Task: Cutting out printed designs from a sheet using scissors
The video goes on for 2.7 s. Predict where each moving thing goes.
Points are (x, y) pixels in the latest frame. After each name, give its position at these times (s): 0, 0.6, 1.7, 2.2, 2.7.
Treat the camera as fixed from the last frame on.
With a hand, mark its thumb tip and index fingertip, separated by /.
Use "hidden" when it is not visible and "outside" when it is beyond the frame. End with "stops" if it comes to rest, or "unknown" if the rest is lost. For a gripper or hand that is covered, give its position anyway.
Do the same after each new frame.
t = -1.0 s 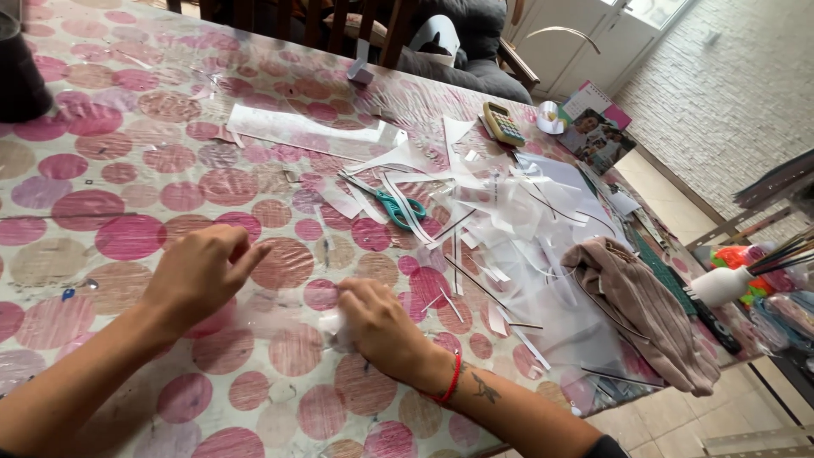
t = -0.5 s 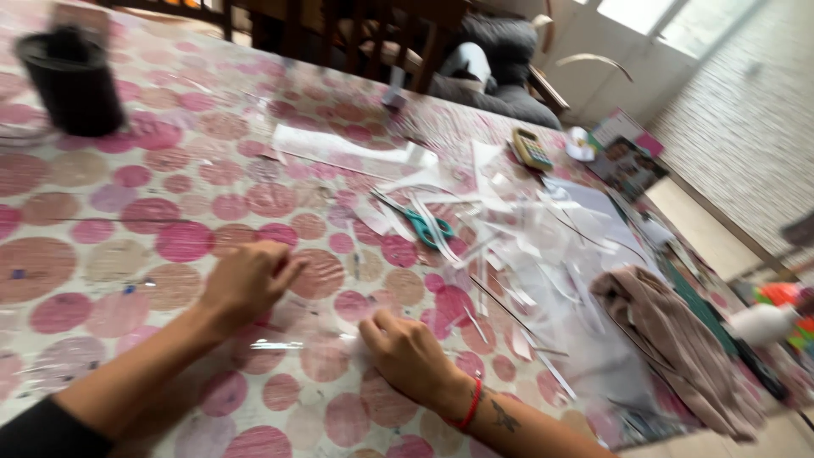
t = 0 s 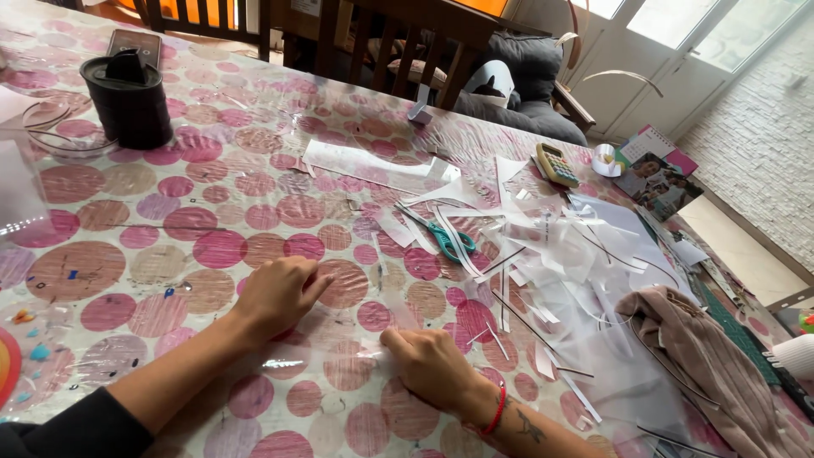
clear plastic sheet scrap: (341, 341) (544, 203) hidden hidden hidden
right hand: (405, 345)/(397, 356) (536, 206)/(576, 164) (391, 267)/(388, 225) unknown

